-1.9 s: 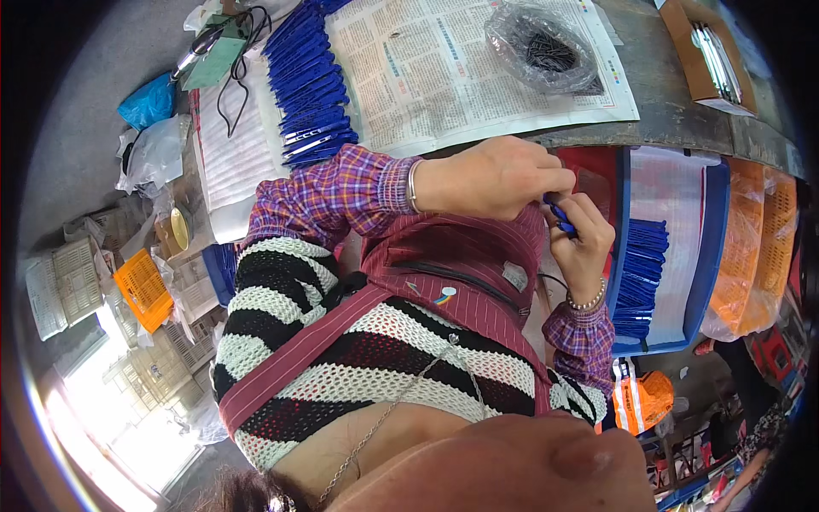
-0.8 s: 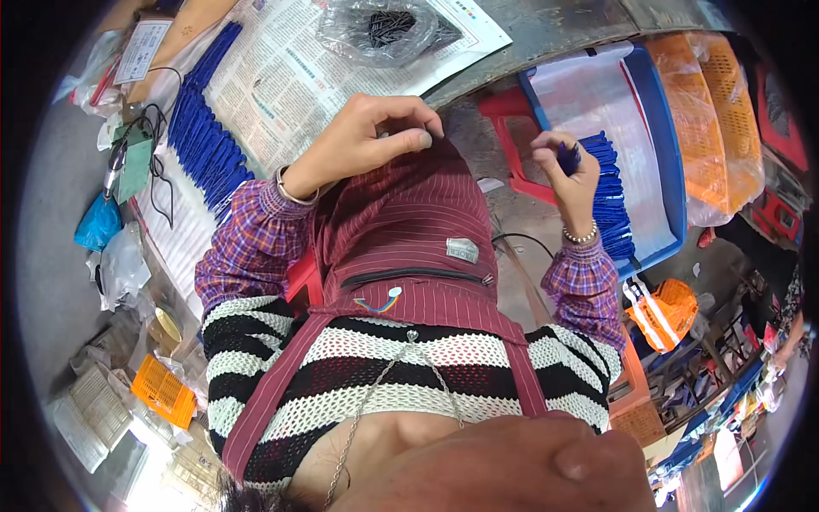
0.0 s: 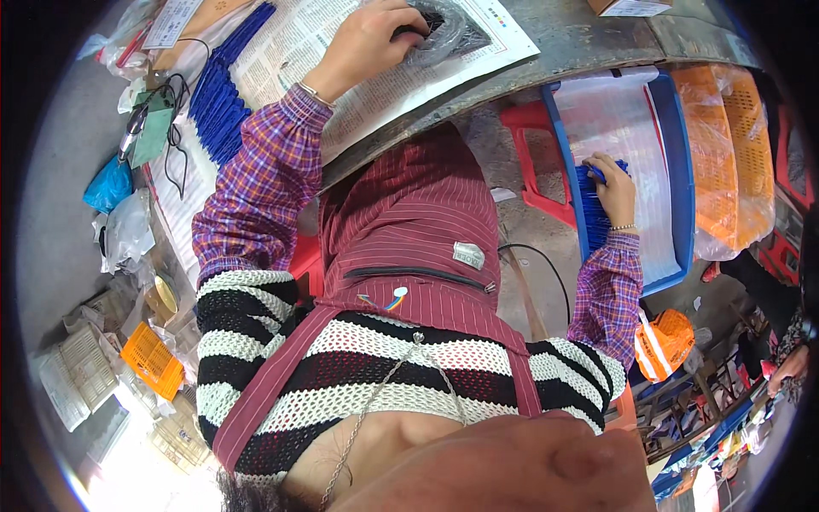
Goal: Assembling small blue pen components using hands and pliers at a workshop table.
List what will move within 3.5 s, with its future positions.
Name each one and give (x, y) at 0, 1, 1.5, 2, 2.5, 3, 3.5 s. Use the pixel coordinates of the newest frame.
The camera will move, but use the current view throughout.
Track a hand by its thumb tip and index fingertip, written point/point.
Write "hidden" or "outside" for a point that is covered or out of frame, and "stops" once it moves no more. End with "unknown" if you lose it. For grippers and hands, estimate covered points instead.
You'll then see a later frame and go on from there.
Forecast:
bunch of blue pen barrels: (607, 170) (588, 176) (535, 175) stops
left hand: (414, 38)/(421, 27) (442, 77)/(447, 65) (463, 152)/(474, 143) (470, 154)/(479, 144) (468, 150)/(475, 141) (466, 149)/(472, 138) (469, 136)/(473, 121)
right hand: (594, 174)/(587, 158) (553, 168)/(554, 159) (495, 173)/(500, 159) stops

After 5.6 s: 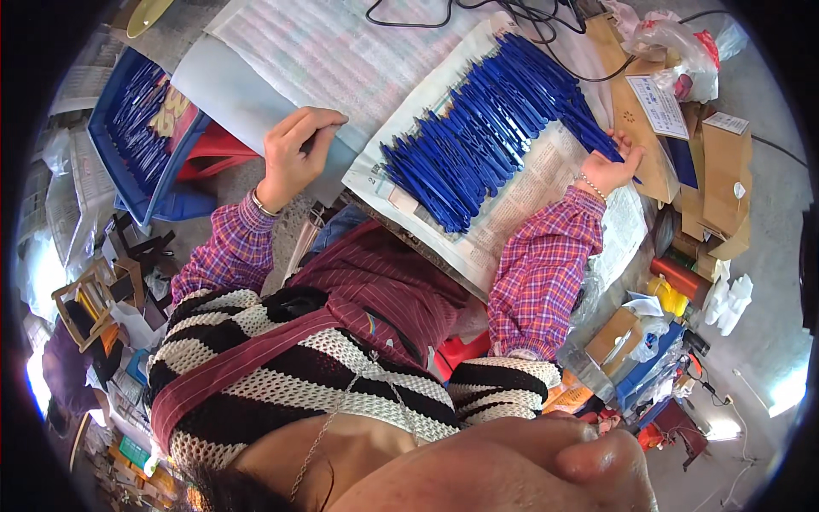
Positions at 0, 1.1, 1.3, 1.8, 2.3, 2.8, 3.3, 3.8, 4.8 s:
bunch of blue pen barrels: (601, 143) (586, 138) (582, 133) (582, 133) (582, 133) (582, 133) (578, 118) (592, 129) (592, 129)
left hand: (331, 123)/(341, 117) (331, 119)/(341, 113) (330, 120)/(340, 114) (329, 114)/(338, 109) (326, 115)/(335, 110) (328, 112)/(337, 108) (325, 114)/(334, 108) (345, 96)/(354, 84) (557, 251)/(567, 255)
right hand: (641, 150)/(635, 146) (612, 146)/(612, 132) (616, 159)/(620, 145) (611, 154)/(619, 139) (588, 131)/(592, 119) (590, 142)/(598, 128) (581, 135)/(591, 115) (578, 313)/(587, 294) (544, 280)/(556, 273)

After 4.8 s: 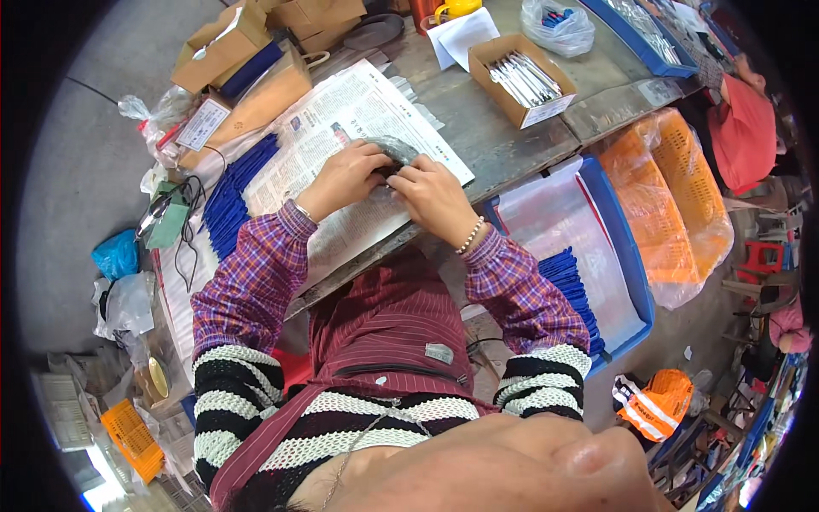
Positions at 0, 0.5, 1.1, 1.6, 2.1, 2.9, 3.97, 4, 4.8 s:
small bunch of blue pen barrels: hidden hidden hidden (548, 268) (560, 252) (446, 267) (323, 130) (322, 124) (456, 242)
left hand: (379, 177)/(388, 165) (379, 176)/(383, 170) (381, 172)/(387, 167) (377, 174)/(382, 171) (381, 170)/(385, 165) (388, 224)/(403, 218) (583, 336)/(591, 334) (582, 342)/(591, 340) (392, 283)/(397, 280)
right hand: (400, 197)/(393, 184) (463, 203)/(448, 187) (555, 262)/(545, 245) (554, 271)/(546, 260) (554, 254)/(553, 246) (441, 270)/(438, 254) (303, 122)/(297, 118) (303, 123)/(296, 118) (447, 251)/(442, 234)

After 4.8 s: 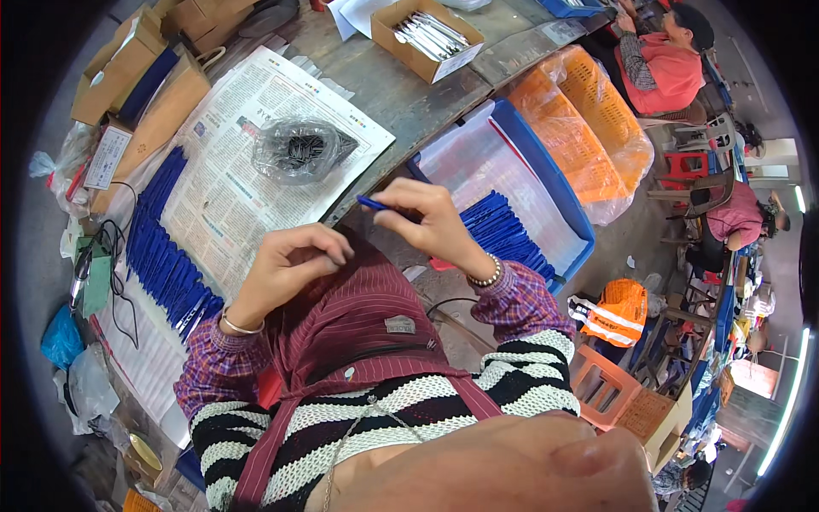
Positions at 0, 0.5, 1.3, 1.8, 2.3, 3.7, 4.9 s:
small bunch of blue pen barrels: (388, 209) (380, 258) (391, 250) (387, 253) (382, 256) (440, 218) (486, 207)
left hand: (335, 267)/(340, 262) (321, 266)/(327, 257) (339, 252)/(345, 242) (351, 259)/(359, 249) (352, 259)/(357, 246) (329, 198)/(335, 187) (298, 152)/(296, 146)
right hand: (380, 220)/(371, 204) (377, 267)/(370, 254) (389, 256)/(380, 244) (387, 258)/(377, 247) (383, 262)/(375, 250) (434, 224)/(432, 214) (480, 214)/(478, 203)

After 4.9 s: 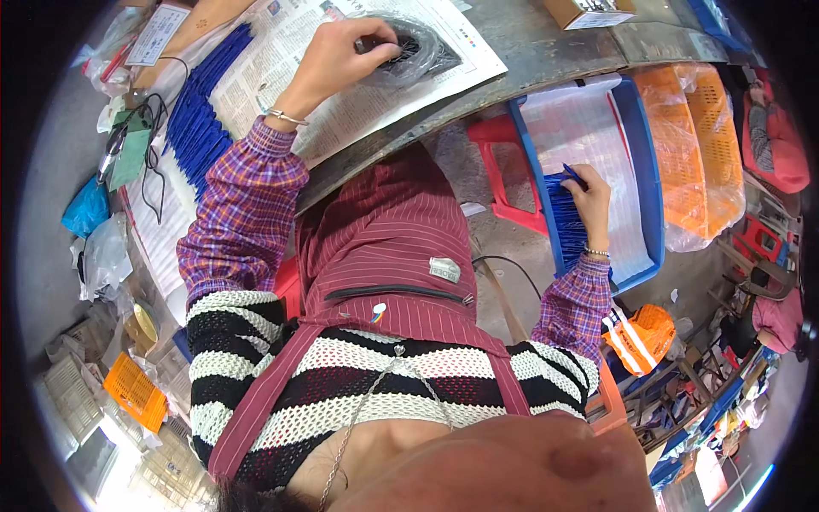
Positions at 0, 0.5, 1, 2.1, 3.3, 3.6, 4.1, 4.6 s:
small bunch of blue pen barrels: (575, 178) (543, 169) (498, 215) (455, 205) (475, 191) (481, 194) (472, 194) (469, 196)
left hand: (391, 49)/(391, 42) (380, 66)/(375, 66) (363, 115)/(351, 113) (354, 154)/(362, 145) (433, 187)/(445, 177) (439, 187)/(452, 174) stops
right hand: (566, 182)/(569, 170) (527, 179)/(529, 169) (481, 229)/(485, 211) (441, 221)/(443, 198) (468, 196)/(468, 183) stops

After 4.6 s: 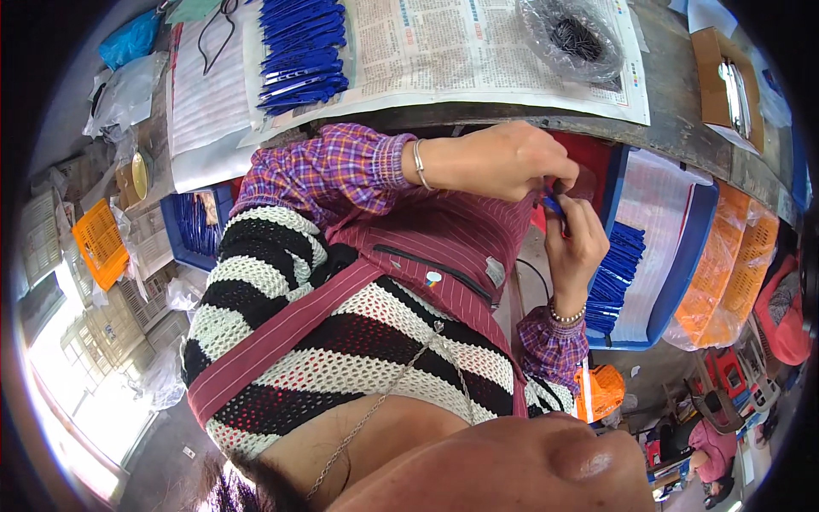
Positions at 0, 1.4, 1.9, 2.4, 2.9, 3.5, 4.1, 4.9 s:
small bunch of blue pen barrels: (554, 207) (616, 224) (624, 248) (616, 233) (623, 246) (573, 227) (550, 221) (540, 219)
left hand: (542, 187)/(560, 185) (554, 154)/(564, 149) (544, 49)/(560, 42) (547, 47)/(553, 43) (550, 40)/(550, 35) (545, 171)/(559, 169) (522, 188)/(537, 188) (522, 181)/(538, 180)
right hand: (554, 212)/(560, 198) (611, 220)/(601, 212) (618, 236)/(624, 230) (607, 234)/(613, 217) (617, 239)/(622, 228) (551, 219)/(564, 202) (539, 213)/(544, 197) (545, 221)/(543, 196)

